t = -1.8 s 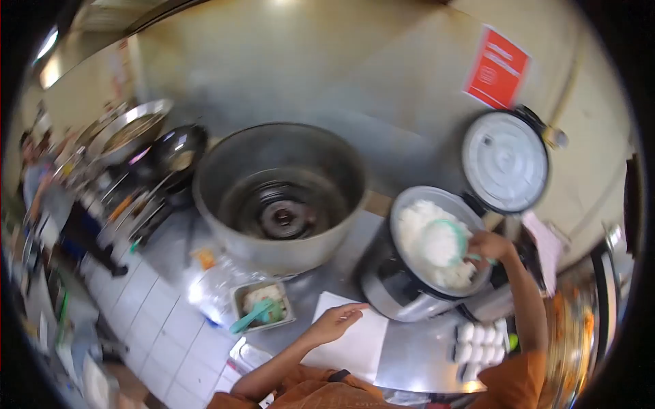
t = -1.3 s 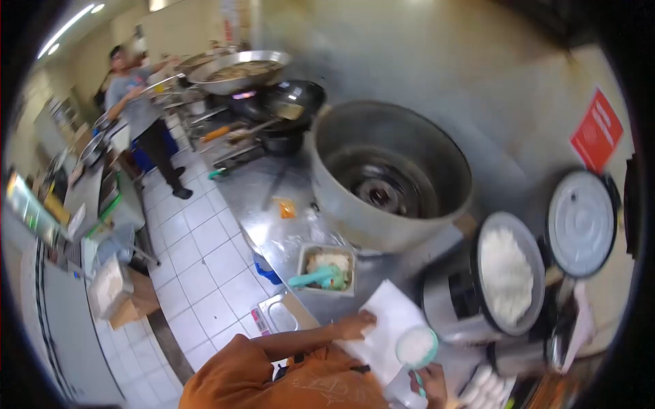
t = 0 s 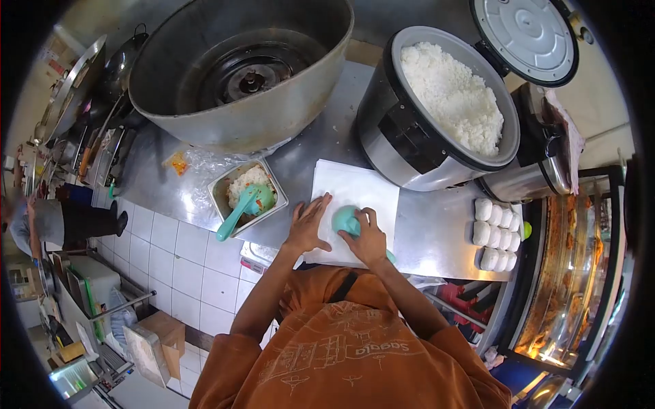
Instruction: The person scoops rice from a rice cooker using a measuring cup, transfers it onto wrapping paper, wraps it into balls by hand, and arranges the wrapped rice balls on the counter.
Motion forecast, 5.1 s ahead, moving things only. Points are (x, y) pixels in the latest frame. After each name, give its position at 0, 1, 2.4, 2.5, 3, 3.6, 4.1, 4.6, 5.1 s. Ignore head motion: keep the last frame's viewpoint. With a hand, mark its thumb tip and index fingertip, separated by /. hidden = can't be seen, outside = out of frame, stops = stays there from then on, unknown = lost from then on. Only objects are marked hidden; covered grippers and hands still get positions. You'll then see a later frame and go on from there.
teal measuring cup: (348, 221) (353, 217) (383, 223) (410, 228) (466, 199) stops
left hand: (329, 251)/(327, 196) (329, 251)/(328, 196) (334, 247)/(327, 195) (335, 245)/(335, 205) (326, 256)/(328, 243) (329, 237)/(328, 238) (318, 244)/(330, 237) (319, 225)/(323, 223) (320, 227)/(324, 216)
right hand: (340, 233)/(356, 213) (349, 230)/(362, 207) (378, 231)/(401, 215) (409, 232)/(430, 224) (459, 226)/(470, 222) (377, 250)/(383, 237) (389, 246)/(387, 237) (390, 242)/(392, 238) (392, 239)/(392, 234)

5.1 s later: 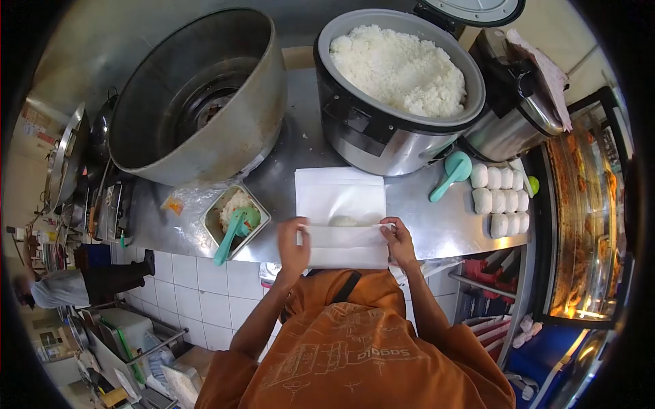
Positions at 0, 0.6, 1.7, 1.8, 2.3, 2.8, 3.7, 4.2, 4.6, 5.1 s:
white wrapping paper sheet: (342, 215) (340, 219) (339, 218) (339, 218) (337, 217) (337, 214) (335, 230) (341, 233) stops
left hand: (304, 233)/(305, 222) (340, 258)/(353, 248) (341, 254)/(351, 236) (342, 255)/(352, 234) (345, 252)/(348, 232) (344, 253)/(349, 231) (346, 234)/(347, 224) (349, 247)/(356, 228) (320, 236)/(323, 221) (327, 232)/(326, 225)
right hand: (382, 230)/(382, 224) (368, 229)/(364, 215) (373, 223)/(378, 207) (374, 231)/(382, 215) (383, 225)/(390, 213) (380, 210)/(388, 186) (372, 241)/(362, 234) (376, 246)/(369, 236) (369, 235)/(366, 225) (366, 236)/(365, 231)

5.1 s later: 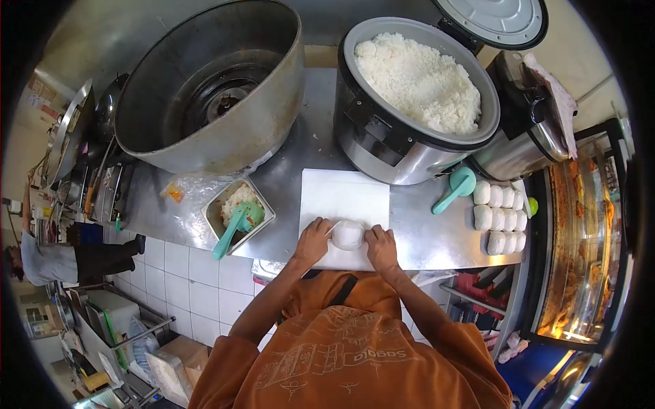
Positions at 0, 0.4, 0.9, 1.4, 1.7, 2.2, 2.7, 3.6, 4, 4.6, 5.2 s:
teal measuring cup: (460, 184) (460, 184) (460, 184) (460, 184) (460, 184) (460, 184) (460, 184) (460, 184) (460, 184) (460, 186) (506, 217)
white wrapping paper sheet: (347, 235) (347, 235) (351, 245) (361, 228) (356, 242) (366, 242) (396, 250) (481, 241) stops
left hand: (330, 235)/(329, 228) (329, 234)/(331, 231) (347, 257)/(345, 228) (358, 259)/(358, 220) (348, 253)/(351, 218) (360, 251)/(353, 217) (333, 253)/(332, 225) (330, 255)/(335, 241) (333, 256)/(339, 240) (330, 245)/(332, 225) (314, 218)/(300, 206)
right hand: (367, 242)/(367, 237) (369, 233)/(377, 222) (367, 234)/(371, 233) (370, 225)/(364, 215) (375, 224)/(366, 213) (374, 248)/(360, 224) (403, 246)/(398, 233) (472, 247)/(491, 241) (476, 254)/(489, 250) (439, 199)/(448, 193) (472, 236)/(488, 234)

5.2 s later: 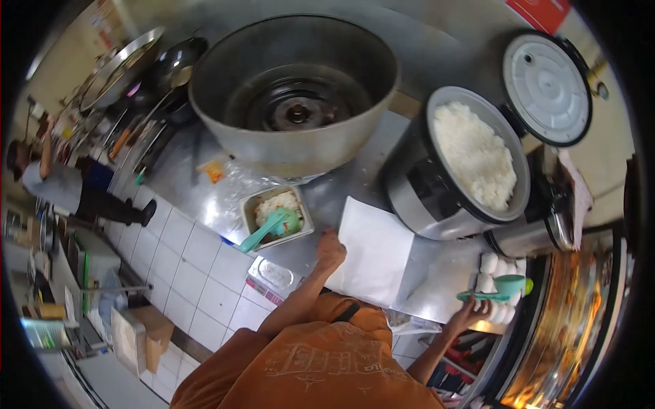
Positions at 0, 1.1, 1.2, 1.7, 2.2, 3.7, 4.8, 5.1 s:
teal measuring cup: (506, 288) (469, 111) (465, 113) (467, 140) (464, 175) (461, 171) (473, 225) (383, 260)
molded rice ball: hidden hidden hidden hidden hidden hidden (469, 223) (379, 259)
left hand: (340, 243)/(330, 229) (396, 256)/(394, 249) (415, 237)/(410, 231) (427, 208)/(427, 204) (427, 209)/(427, 204) (423, 206)/(424, 202) (340, 269)/(343, 249) (339, 274)/(336, 241)
right hand: (475, 297)/(488, 299) (493, 120)/(495, 111) (485, 119)/(485, 109) (490, 144)/(487, 135) (483, 180)/(481, 169) (480, 179)/(484, 174) (480, 252)/(472, 257) (388, 284)/(381, 282)

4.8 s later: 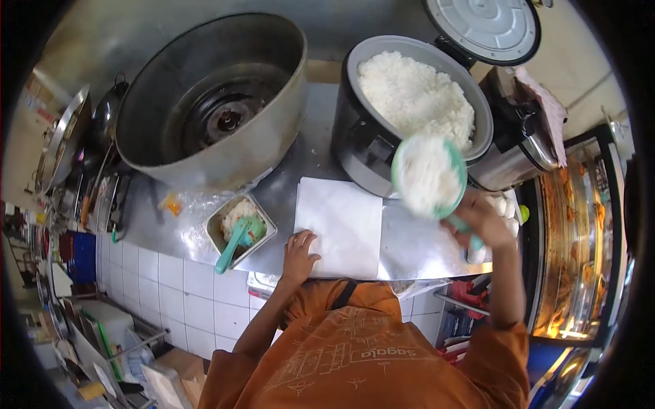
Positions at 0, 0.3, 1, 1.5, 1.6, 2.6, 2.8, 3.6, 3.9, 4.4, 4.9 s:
teal measuring cup: (430, 178) (354, 239) (333, 230) (333, 229) (333, 227) (333, 228) (334, 229) (452, 194) stops
molded rice ball: (427, 176) (351, 237) hidden hidden hidden hidden hidden (337, 229) stops
left hand: (318, 258)/(315, 238) (320, 264)/(304, 233) (326, 265)/(301, 230) (326, 266)/(298, 230) (326, 266)/(298, 230) (327, 266)/(299, 231) (328, 266)/(299, 231) (318, 255)/(317, 256) (316, 246)/(315, 243) (312, 258)/(315, 251) (297, 239)/(296, 238)
right hand: (448, 205)/(441, 213) (367, 261)/(360, 260) (330, 240)/(342, 220) (328, 238)/(340, 217) (327, 239)/(340, 220) (328, 240)/(339, 215) (331, 238)/(345, 217) (369, 258)/(369, 244) (362, 251)/(357, 239) (366, 247)/(362, 244) (369, 233)/(369, 234)

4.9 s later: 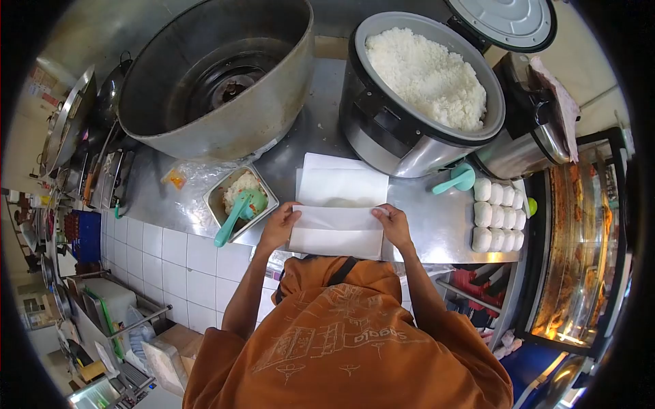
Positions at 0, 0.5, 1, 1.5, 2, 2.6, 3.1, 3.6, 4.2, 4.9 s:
white wrapping paper sheet: (341, 206) (340, 208) (341, 206) (338, 204) (339, 210) (342, 216) (339, 210) (337, 215) (348, 236) (383, 244)
left hand: (299, 214)/(298, 212) (327, 241)/(337, 225) (336, 236)/(343, 216) (337, 229)/(343, 212) (341, 213)/(342, 198) (336, 234)/(343, 211) (321, 208)/(323, 194) (315, 223)/(321, 210) (358, 250)/(362, 224) (380, 244)/(398, 220)
right hand: (374, 211)/(374, 212) (383, 203)/(381, 203) (381, 216)/(390, 199) (363, 196)/(370, 164) (357, 214)/(352, 211) (357, 233)/(357, 218) (359, 207)/(362, 202) (364, 213)/(371, 206) (359, 229)/(351, 229) (397, 229)/(377, 224)

